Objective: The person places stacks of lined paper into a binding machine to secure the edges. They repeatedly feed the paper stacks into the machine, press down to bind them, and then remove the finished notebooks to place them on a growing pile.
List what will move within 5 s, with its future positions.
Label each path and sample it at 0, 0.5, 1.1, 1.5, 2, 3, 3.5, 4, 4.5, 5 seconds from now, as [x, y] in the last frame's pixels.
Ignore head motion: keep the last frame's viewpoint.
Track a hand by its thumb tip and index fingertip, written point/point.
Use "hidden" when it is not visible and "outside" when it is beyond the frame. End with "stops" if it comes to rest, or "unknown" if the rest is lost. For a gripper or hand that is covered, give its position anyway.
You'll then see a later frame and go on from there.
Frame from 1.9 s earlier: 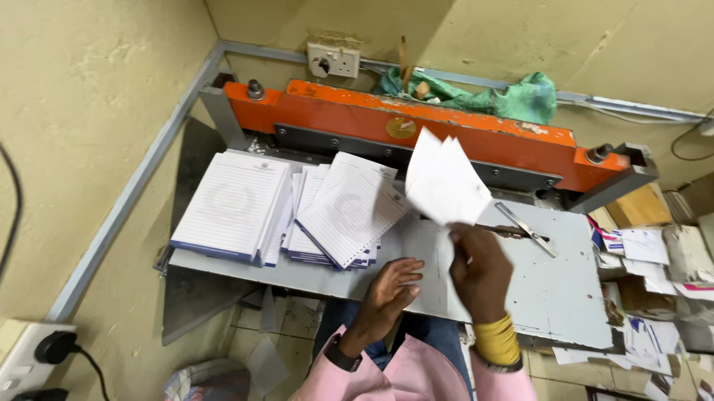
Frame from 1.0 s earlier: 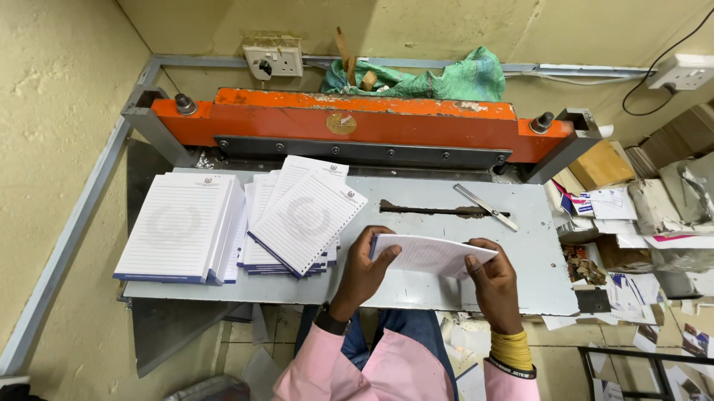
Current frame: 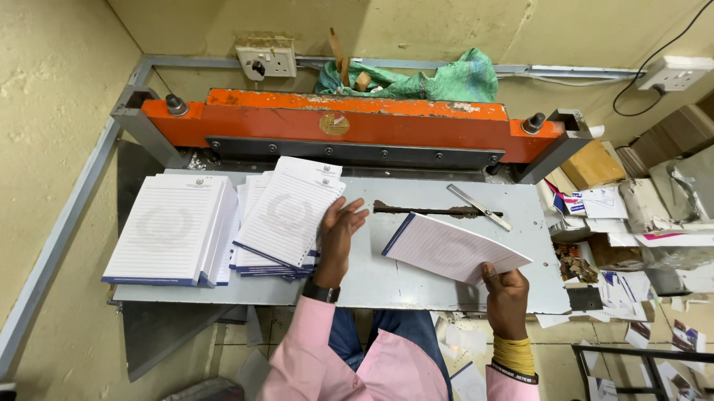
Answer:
bundle of lined paper: [453, 250] [431, 249] [425, 254] [405, 201] [404, 191] [407, 187] [408, 188] [409, 195] [424, 222] [274, 198]
left hand: [352, 208]/[345, 196] [395, 243]/[378, 257] [387, 246]/[385, 252] [366, 216]/[370, 218] [368, 198]/[368, 203] [373, 197]/[369, 198] [373, 197]/[368, 198] [373, 206]/[373, 210] [377, 247]/[365, 265] [261, 242]/[275, 223]
right hand: [485, 266]/[482, 270] [465, 257]/[464, 258] [458, 272]/[455, 273] [431, 208]/[431, 208] [440, 209]/[434, 215] [443, 204]/[436, 208] [444, 205]/[438, 208] [445, 214]/[437, 217] [470, 256]/[459, 259] [362, 213]/[357, 207]

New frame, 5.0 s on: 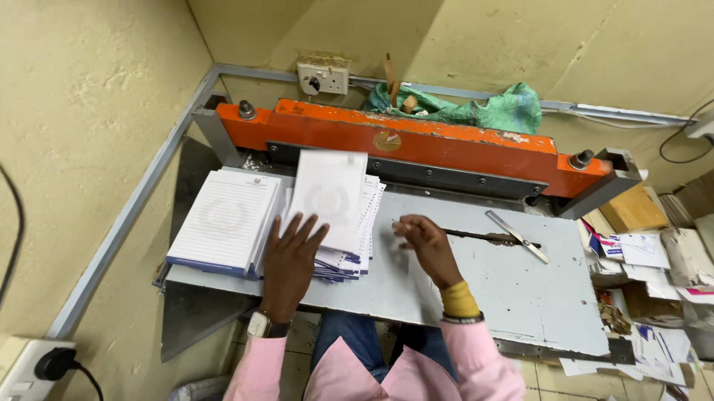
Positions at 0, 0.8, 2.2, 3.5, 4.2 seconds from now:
bundle of lined paper: [327, 202] [316, 227] [326, 225] stops
bundle of lined paper: [224, 218] [224, 218] [443, 283] [455, 253] [446, 211]
left hand: [312, 241]/[326, 225] [314, 272]/[329, 252] [400, 271]/[398, 282] [406, 259]/[408, 263] [409, 215]/[410, 220]
right hand: [407, 226]/[401, 221] [313, 195]/[315, 184] [403, 318]/[403, 303] [480, 260]/[477, 262] [476, 231]/[473, 238]

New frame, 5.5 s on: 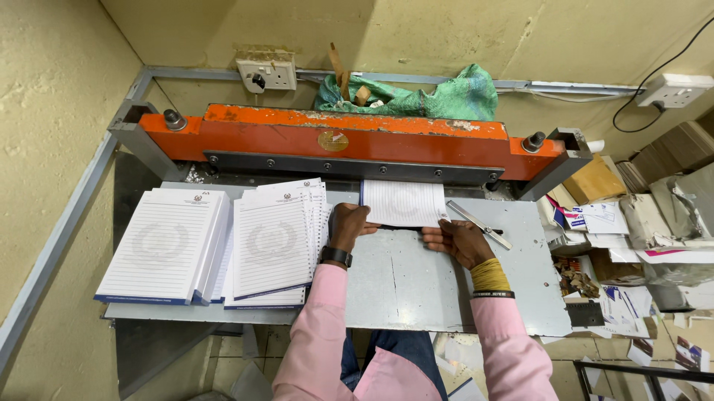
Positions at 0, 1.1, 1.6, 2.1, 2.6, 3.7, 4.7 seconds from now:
bundle of lined paper: [405, 204] [406, 202] [413, 220] [305, 208] [299, 228] [292, 233] [292, 233]
bundle of lined paper: [158, 244] [158, 244] [158, 244] [158, 244] [157, 245] [213, 169] [150, 244]
left hand: [369, 208]/[365, 211] [371, 208]/[367, 209] [374, 241]/[376, 241] [271, 263]/[281, 246] [294, 276]/[297, 256] [287, 277]/[291, 258] [120, 304]/[122, 292]
right hand: [438, 218]/[433, 226] [441, 218]/[434, 224] [454, 243]/[445, 243] [419, 270]/[406, 268] [158, 313]/[171, 276] [275, 175]/[264, 178] [165, 286]/[169, 278]

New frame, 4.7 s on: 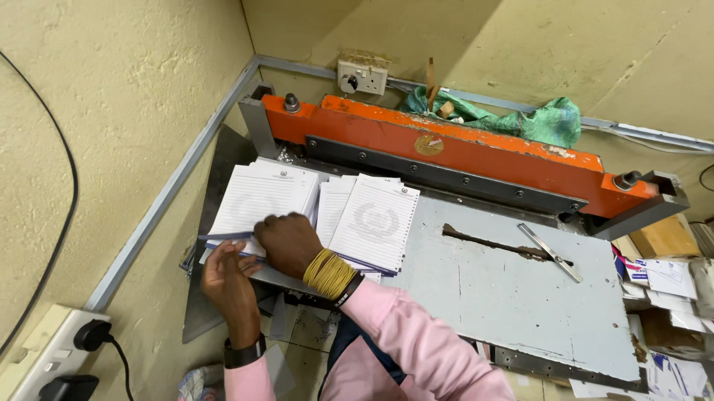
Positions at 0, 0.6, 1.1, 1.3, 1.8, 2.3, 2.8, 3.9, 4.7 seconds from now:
bundle of lined paper: [261, 205] [267, 201] [507, 149] [532, 248] [481, 296] [497, 288] [492, 290] [479, 230] [478, 220]
left hand: [231, 251]/[231, 241] [232, 263]/[233, 260] [386, 307]/[391, 316] [451, 291]/[451, 276] [461, 265]/[459, 270] [477, 277]/[462, 270] [474, 285]/[460, 278] [442, 232]/[437, 234] [444, 217]/[435, 221]
right hand: [265, 245]/[267, 238] [272, 225]/[266, 234] [547, 176]/[537, 190] [503, 284]/[494, 271] [523, 292]/[511, 282] [535, 298]/[534, 293] [513, 304]/[512, 305] [502, 242]/[500, 242] [510, 246]/[501, 248]

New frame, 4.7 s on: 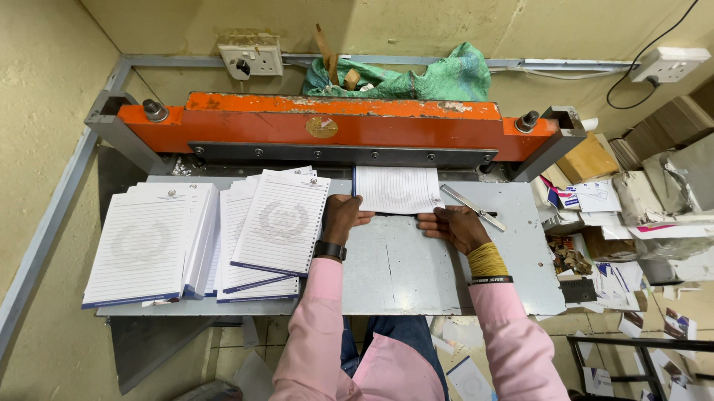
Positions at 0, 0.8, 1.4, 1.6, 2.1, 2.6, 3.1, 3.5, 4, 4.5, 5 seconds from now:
bundle of lined paper: [397, 189] [399, 189] [400, 190] [400, 190] [414, 228] [287, 223] stops
bundle of lined paper: [141, 245] [141, 245] [141, 245] [141, 245] [141, 245] [141, 245] [148, 233] [145, 240] [157, 194] [397, 245] [389, 258]
left hand: [360, 196]/[356, 200] [364, 197]/[360, 200] [363, 196]/[359, 199] [364, 198]/[360, 200] [369, 243]/[375, 242] [282, 268]/[286, 249] [304, 263]/[299, 241] [299, 265]/[296, 244] [287, 280]/[281, 253] [364, 272]/[375, 268] [367, 253]/[367, 239]
right hand: [434, 208]/[425, 212] [436, 208]/[431, 211] [437, 208]/[430, 211] [437, 199]/[430, 208] [461, 251]/[446, 256] [315, 289]/[314, 298] [154, 281]/[159, 266] [155, 301]/[157, 269] [199, 194]/[205, 206] [392, 296]/[389, 291] [435, 261]/[424, 255]

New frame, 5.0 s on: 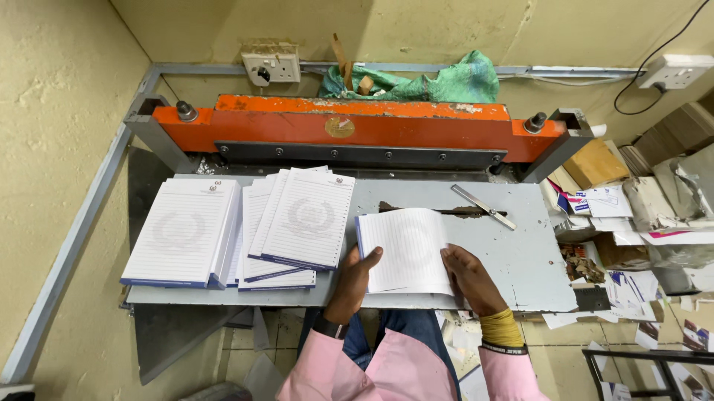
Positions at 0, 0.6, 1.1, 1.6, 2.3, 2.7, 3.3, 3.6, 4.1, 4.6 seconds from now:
bundle of lined paper: [404, 252] [430, 250] [433, 247] [434, 249] [435, 257] [430, 255] [435, 229] [413, 201] [412, 193] [410, 191]
left hand: [383, 245]/[382, 233] [407, 251]/[387, 223] [402, 249]/[392, 225] [390, 243]/[386, 243] [397, 249]/[399, 249] [394, 247]/[396, 248] [388, 249]/[392, 250] [378, 218]/[380, 220] [378, 206]/[378, 209] [375, 199]/[374, 202]
right hand: [448, 256]/[437, 251] [468, 254]/[476, 233] [470, 252]/[472, 239] [465, 258]/[465, 253] [464, 266]/[461, 261] [461, 263]/[457, 260] [461, 235]/[458, 237] [439, 202]/[438, 206] [447, 212]/[445, 218] [445, 208]/[439, 213]

